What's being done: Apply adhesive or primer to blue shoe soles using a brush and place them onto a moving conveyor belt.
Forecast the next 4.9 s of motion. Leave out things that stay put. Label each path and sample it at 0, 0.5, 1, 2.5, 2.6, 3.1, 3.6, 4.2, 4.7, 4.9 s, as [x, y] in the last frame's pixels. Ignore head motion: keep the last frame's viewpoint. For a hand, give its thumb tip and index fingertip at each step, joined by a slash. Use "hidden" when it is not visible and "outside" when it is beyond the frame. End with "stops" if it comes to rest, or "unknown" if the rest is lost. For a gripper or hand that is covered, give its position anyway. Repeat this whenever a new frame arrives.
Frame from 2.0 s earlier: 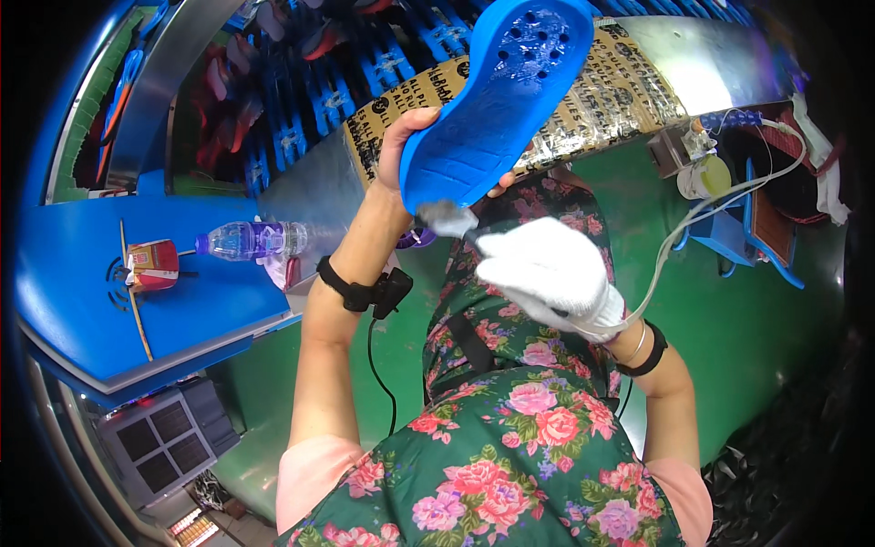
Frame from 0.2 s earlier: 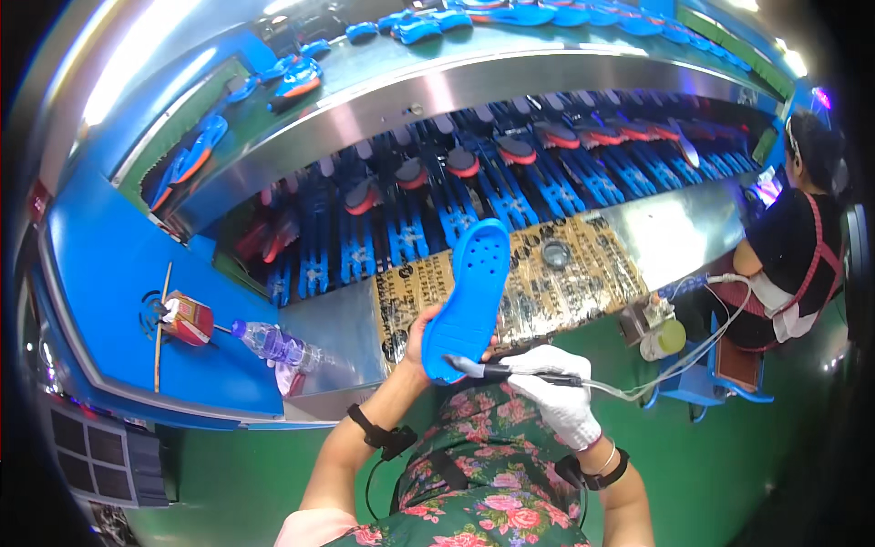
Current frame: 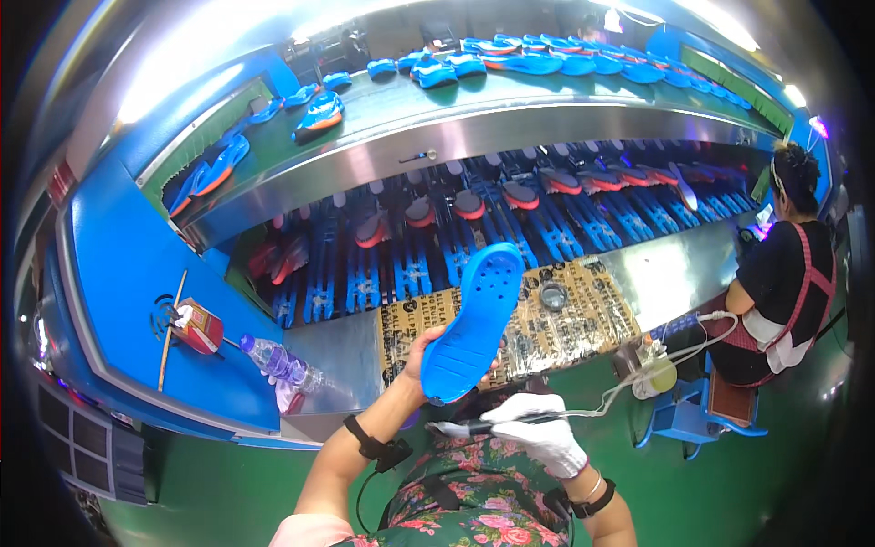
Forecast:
glue brush with tube: [476, 428] [521, 383] [509, 382] [538, 375] [535, 375] [546, 378] [534, 375] [529, 357] [539, 341] [545, 332]
blue shoe sole with orange edge: [473, 325] [397, 97] [361, 101] stops
blue shoe sole with orange edge: [433, 72] [433, 72] [433, 72] [469, 82] [468, 81] [465, 76] [466, 78] [491, 67] [424, 118] [389, 253]
left hand: [439, 324]/[492, 326] [333, 92]/[415, 80] [356, 97]/[347, 98] [490, 79]/[466, 77] [488, 81]/[466, 76] [497, 79]/[473, 71] [481, 93]/[453, 81] [504, 82]/[483, 72] [406, 159]/[412, 125] [391, 263]/[413, 227]
right hand: [496, 431]/[492, 417] [543, 385]/[544, 375] [528, 385]/[529, 376] [553, 375]/[553, 369] [551, 377]/[551, 369] [560, 381]/[560, 372] [550, 376]/[549, 369] [546, 360]/[545, 350] [556, 344]/[556, 334] [566, 332]/[563, 325]

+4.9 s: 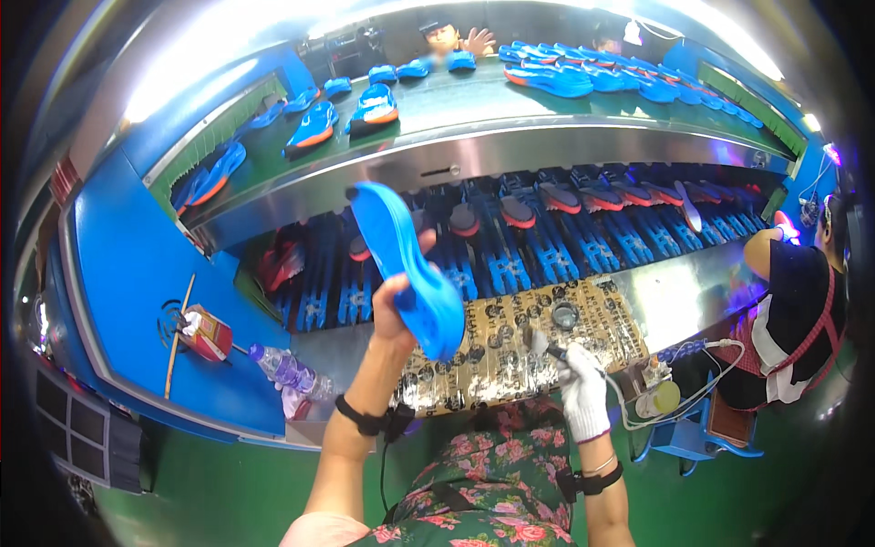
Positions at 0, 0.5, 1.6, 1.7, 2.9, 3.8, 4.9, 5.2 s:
glue brush with tube: [555, 351] [503, 371] [488, 374] [481, 382] [466, 414] [479, 408] [470, 430] [481, 422]
blue shoe sole with orange edge: [407, 271] [487, 400] [484, 392] [482, 392] [464, 375] [453, 357] [487, 371] [493, 368]
left hand: [409, 281]/[431, 244] [463, 386]/[507, 388] [438, 381]/[491, 368] [438, 380]/[491, 368] [414, 356]/[486, 361] [406, 337]/[477, 356] [454, 323]/[502, 348] [468, 317]/[507, 342]
right hand: [575, 352]/[573, 345] [524, 382]/[526, 364] [493, 406]/[493, 392] [492, 410]/[492, 396] [485, 431]/[487, 420] [489, 432]/[491, 420] [478, 457]/[475, 449] [493, 434]/[492, 426]

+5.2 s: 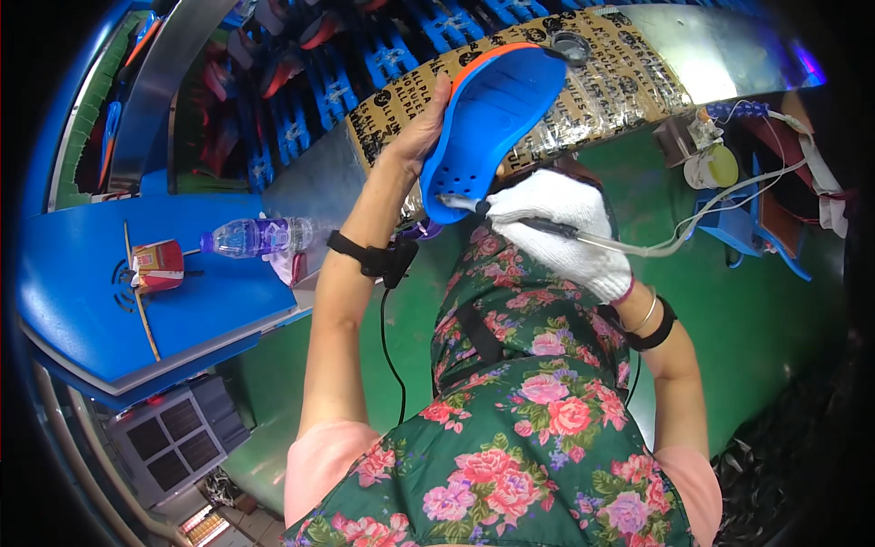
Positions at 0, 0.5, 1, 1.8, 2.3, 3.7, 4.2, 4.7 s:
glue brush with tube: [485, 208] [523, 156] [513, 145] [474, 151] [500, 122] [478, 173] [479, 189] [474, 210]
blue shoe sole with orange edge: [485, 127] [424, 141] [472, 167] [476, 154] [465, 134] [436, 85] [468, 88] [493, 93]
left hand: [428, 73]/[497, 93] [370, 145]/[396, 117] [424, 191]/[496, 158] [438, 173]/[501, 146] [423, 143]/[495, 113] [382, 108]/[473, 79] [398, 95]/[497, 78] [422, 97]/[515, 92]
right hand: [509, 223]/[504, 210] [553, 160]/[548, 145] [536, 161]/[533, 135] [508, 183]/[504, 160] [520, 167]/[522, 146] [500, 217]/[494, 198] [506, 231]/[494, 217] [504, 253]/[486, 241]

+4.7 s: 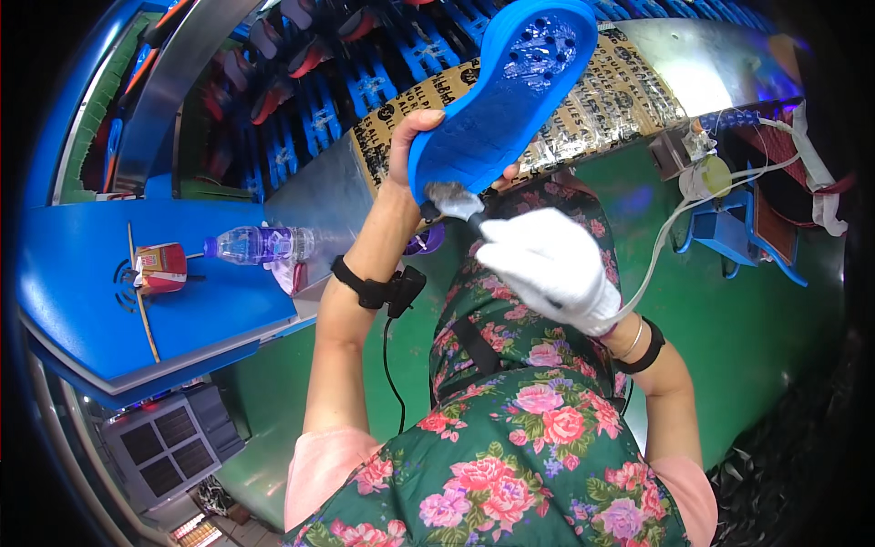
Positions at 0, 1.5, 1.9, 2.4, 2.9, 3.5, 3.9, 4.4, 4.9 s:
glue brush with tube: [476, 219] [506, 136] [558, 133] [530, 155] [524, 154] [551, 144] [549, 145] [595, 122] [522, 149]
blue shoe sole with orange edge: [495, 107] [455, 116] outside outside outside outside stops
blue shoe sole with orange edge: hidden hidden hidden hidden hidden hidden hidden [435, 107] [505, 187]
left hand: [427, 110]/[516, 106] [410, 123]/[476, 108] [132, 58]/outside outside unknown
right hand: [504, 261]/[488, 249] [526, 144]/[523, 125] [582, 147]/[583, 129] [547, 161]/[547, 147] [542, 158]/[542, 146] [568, 150]/[568, 140] [569, 152]/[568, 139] [613, 139]/[611, 116] [545, 168]/[547, 142]

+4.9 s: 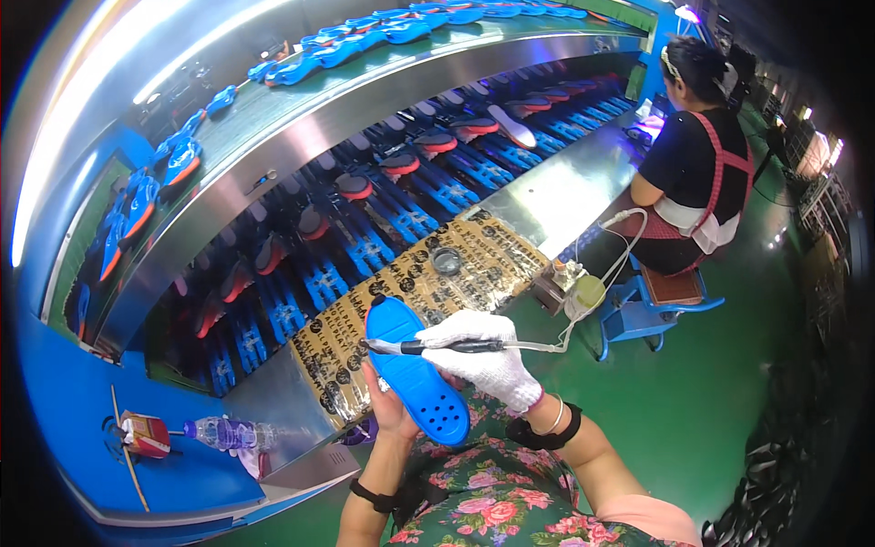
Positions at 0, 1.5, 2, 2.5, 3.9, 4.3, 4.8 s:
glue brush with tube: [413, 347] [382, 363] [394, 380] [396, 359] [404, 403] [403, 419] [428, 348]
blue shoe sole with orange edge: [416, 372] [397, 376] [393, 368] [374, 352] [377, 341] [396, 347] [366, 317]
left hand: [357, 365]/[413, 340] [345, 370]/[388, 338] [341, 366]/[386, 334] [321, 348]/[369, 320] [322, 319]/[395, 312] [351, 312]/[421, 331] [335, 299]/[381, 287]
right hand: [430, 356]/[428, 338] [403, 388]/[397, 379] [418, 392]/[413, 379] [416, 382]/[413, 372] [425, 426]/[413, 419] [423, 432]/[414, 429] [447, 348]/[441, 336]

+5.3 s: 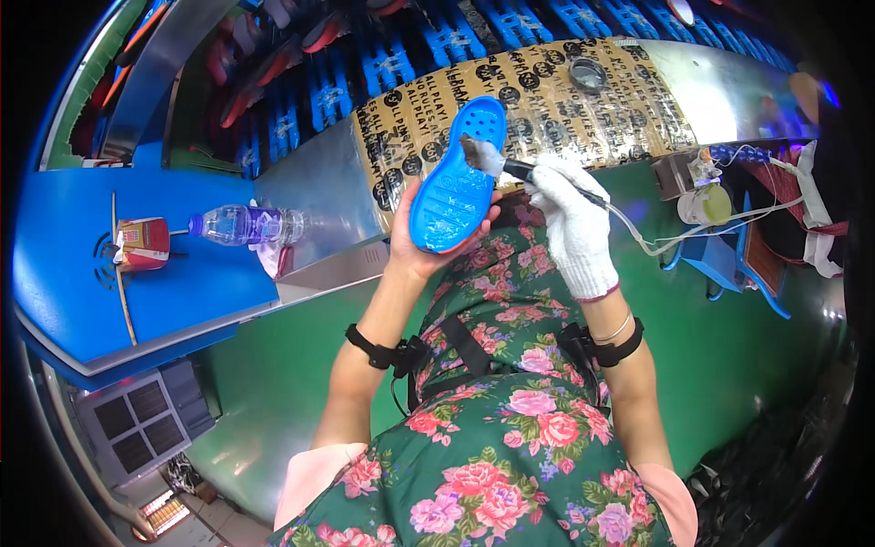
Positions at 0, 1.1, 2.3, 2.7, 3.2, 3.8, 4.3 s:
glue brush with tube: [517, 168] [493, 174] [500, 206] [495, 222] [507, 210] [530, 185] [553, 157]
blue shoe sole with orange edge: [459, 178] [477, 150] [467, 98] [505, 101] [507, 93] [459, 111] hidden
left hand: [414, 174]/[478, 174] [440, 163]/[510, 139] [405, 97]/[503, 85] [436, 100]/[518, 93] [438, 96]/[514, 90] [404, 129]/[479, 117] unknown
right hand: [548, 174]/[547, 156] [511, 222]/[511, 195] [523, 239]/[523, 222] [517, 265]/[509, 250] [521, 252]/[521, 238] [559, 193]/[562, 169] [578, 169]/[579, 152]

